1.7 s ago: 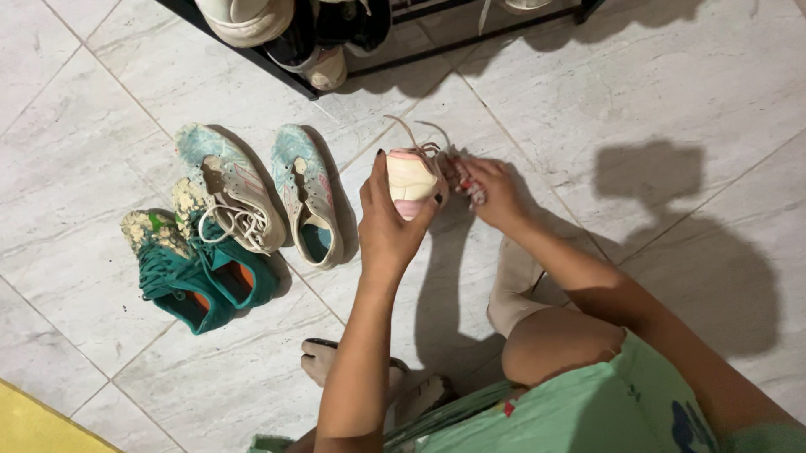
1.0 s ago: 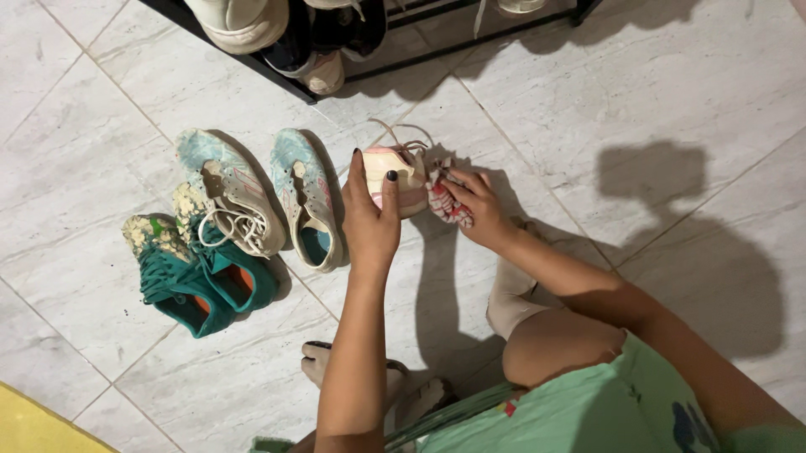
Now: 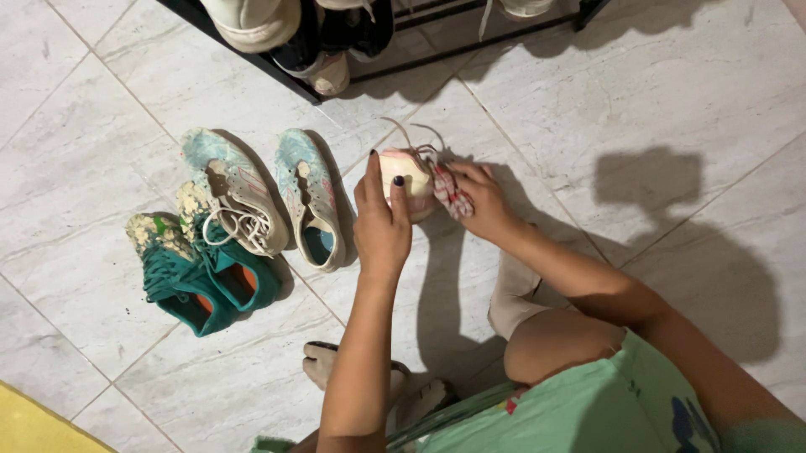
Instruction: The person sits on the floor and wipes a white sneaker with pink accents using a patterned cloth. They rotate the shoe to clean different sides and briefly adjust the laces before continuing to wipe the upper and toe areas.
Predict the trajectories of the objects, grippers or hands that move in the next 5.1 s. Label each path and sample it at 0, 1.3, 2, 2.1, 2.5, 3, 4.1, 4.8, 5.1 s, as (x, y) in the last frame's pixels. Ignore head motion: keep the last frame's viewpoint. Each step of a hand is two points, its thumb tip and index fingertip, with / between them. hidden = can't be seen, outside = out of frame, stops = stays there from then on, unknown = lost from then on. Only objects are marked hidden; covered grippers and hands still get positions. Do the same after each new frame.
white sneaker with pink accents: (407, 180) (399, 177) (396, 177) (392, 178) (400, 179) (407, 176) (415, 185) (424, 194) (448, 203)
red and white patterned cloth: (451, 190) (454, 193) (436, 202) (438, 202) (463, 193) (442, 188) (451, 187) (471, 207) (471, 172)
left hand: (398, 181)/(374, 153) (381, 174)/(358, 151) (381, 174)/(357, 152) (375, 175)/(351, 154) (396, 181)/(352, 153) (438, 203)/(386, 150) (443, 208)/(399, 153) (443, 214)/(396, 168) (462, 233)/(427, 173)
right hand: (450, 203)/(442, 170) (461, 212)/(452, 178) (443, 216)/(431, 189) (445, 216)/(432, 190) (464, 203)/(457, 176) (453, 205)/(435, 182) (461, 197)/(448, 174) (477, 216)/(467, 205) (480, 188)/(467, 160)

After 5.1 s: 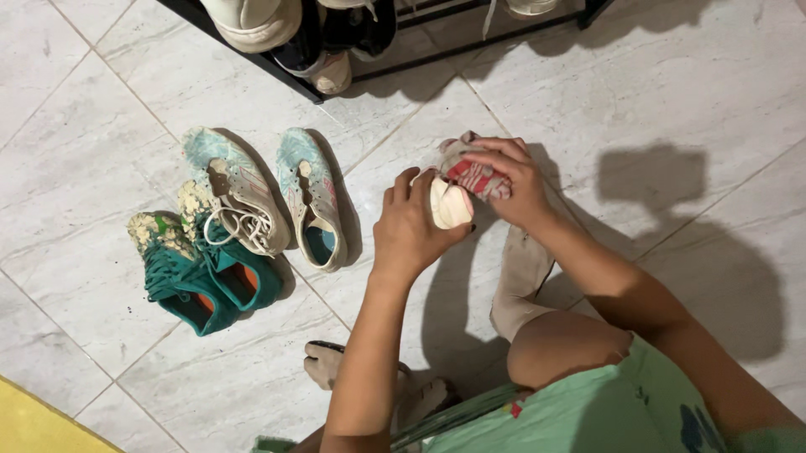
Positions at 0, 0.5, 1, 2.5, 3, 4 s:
white sneaker with pink accents: (451, 201) (449, 215) (414, 198) (437, 197) (436, 217) (417, 205)
red and white patterned cloth: (474, 170) (473, 191) (453, 184) (473, 159) (452, 194) (459, 174)
left hand: (464, 232)/(430, 171) (467, 235)/(428, 170) (444, 219)/(380, 168) (461, 234)/(413, 168) (459, 243)/(394, 158) (433, 240)/(387, 172)
right hand: (483, 186)/(470, 158) (478, 200)/(464, 178) (472, 202)/(449, 168) (489, 172)/(470, 144) (461, 200)/(444, 181) (467, 187)/(456, 169)

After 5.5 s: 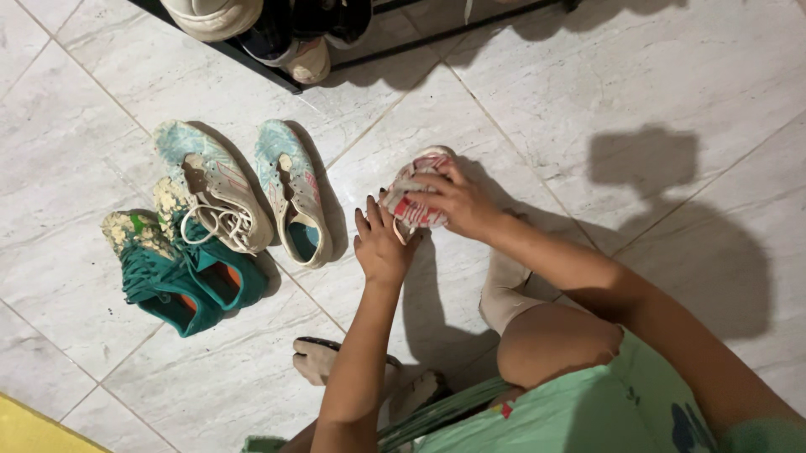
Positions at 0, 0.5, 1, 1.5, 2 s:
white sneaker with pink accents: (413, 196) (417, 190) (406, 190) (406, 192) (396, 107)
red and white patterned cloth: (418, 195) (461, 157) (487, 158) stops
left hand: (423, 237)/(382, 191) (413, 246)/(383, 193) (407, 222)/(368, 202) (392, 222)/(396, 217) (395, 168)/(381, 149)
right hand: (441, 213)/(409, 197) (484, 176)/(452, 163) (453, 210)/(447, 166) (429, 245)/(432, 199) (430, 173)/(436, 123)

